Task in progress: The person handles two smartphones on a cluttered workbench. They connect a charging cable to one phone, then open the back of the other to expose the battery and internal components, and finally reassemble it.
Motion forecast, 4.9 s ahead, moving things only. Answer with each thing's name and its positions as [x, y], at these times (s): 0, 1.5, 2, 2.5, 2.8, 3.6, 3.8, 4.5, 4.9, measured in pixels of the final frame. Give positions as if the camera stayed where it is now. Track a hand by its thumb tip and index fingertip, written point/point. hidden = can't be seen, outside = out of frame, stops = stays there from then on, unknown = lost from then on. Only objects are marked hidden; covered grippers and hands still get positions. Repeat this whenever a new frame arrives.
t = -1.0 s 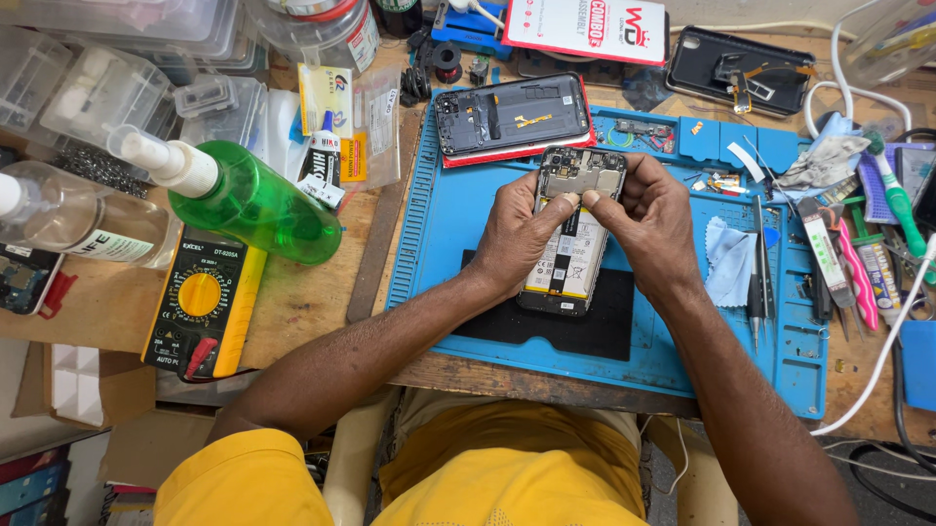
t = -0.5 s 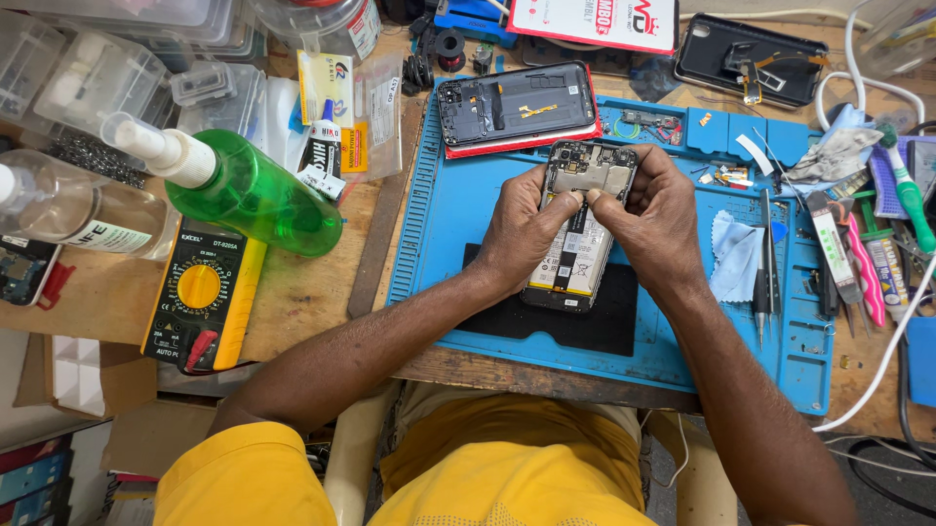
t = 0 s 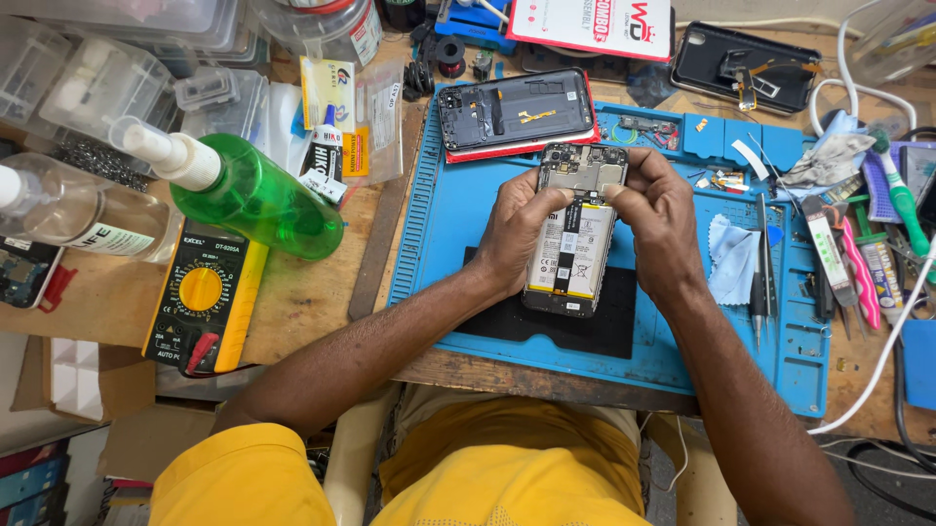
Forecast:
black Redmi smartphone with exposed battery: [575, 229] [578, 227] [568, 212] [538, 157] [512, 177] [564, 176] [558, 180] [676, 162] [567, 270]
left hand: [568, 195]/[584, 192] [575, 197]/[588, 188] [561, 181]/[573, 172] [458, 119]/[519, 97] [429, 124]/[507, 92] [536, 155]/[547, 129] [532, 160]/[544, 137] [495, 134]/[511, 110] [482, 121]/[493, 100]
right hand: [609, 192]/[603, 162] [596, 194]/[601, 169] [604, 189]/[610, 153] [579, 207]/[573, 165] [542, 242]/[571, 174] [575, 201]/[575, 171] [573, 203]/[572, 179] [703, 158]/[720, 146] [593, 261]/[593, 238]

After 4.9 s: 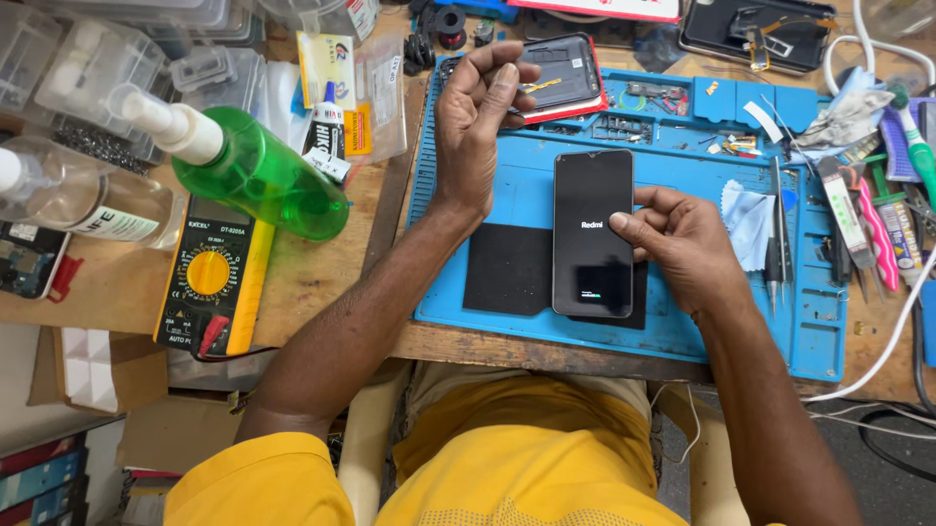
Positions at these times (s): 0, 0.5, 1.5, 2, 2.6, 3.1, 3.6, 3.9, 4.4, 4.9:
black Redmi smartphone with exposed battery: [592, 232] [589, 237] [587, 240] [590, 241] [592, 240] [587, 243] [589, 244] [590, 244] [569, 275] [569, 288]
black rectangular notched pad: [544, 273] [544, 273] [544, 273] [544, 273] [544, 273] [544, 273] [544, 273] [544, 273] [535, 307] [548, 315]
left hand: [509, 74]/[519, 53] [512, 79]/[524, 59] [575, 141]/[588, 139] [573, 131]/[590, 143] [583, 137]/[592, 148] [577, 133]/[590, 146] [575, 131]/[593, 145] [591, 145]/[592, 107] [504, 333]/[486, 211] [491, 318]/[512, 219]
right hand: [621, 220]/[619, 199] [617, 226]/[634, 211] [533, 265]/[575, 181] [530, 352]/[563, 261] [583, 366]/[609, 283] [561, 293]/[583, 217] [558, 294]/[606, 213] [571, 293]/[604, 208] [609, 323]/[563, 247] [592, 291]/[584, 223]

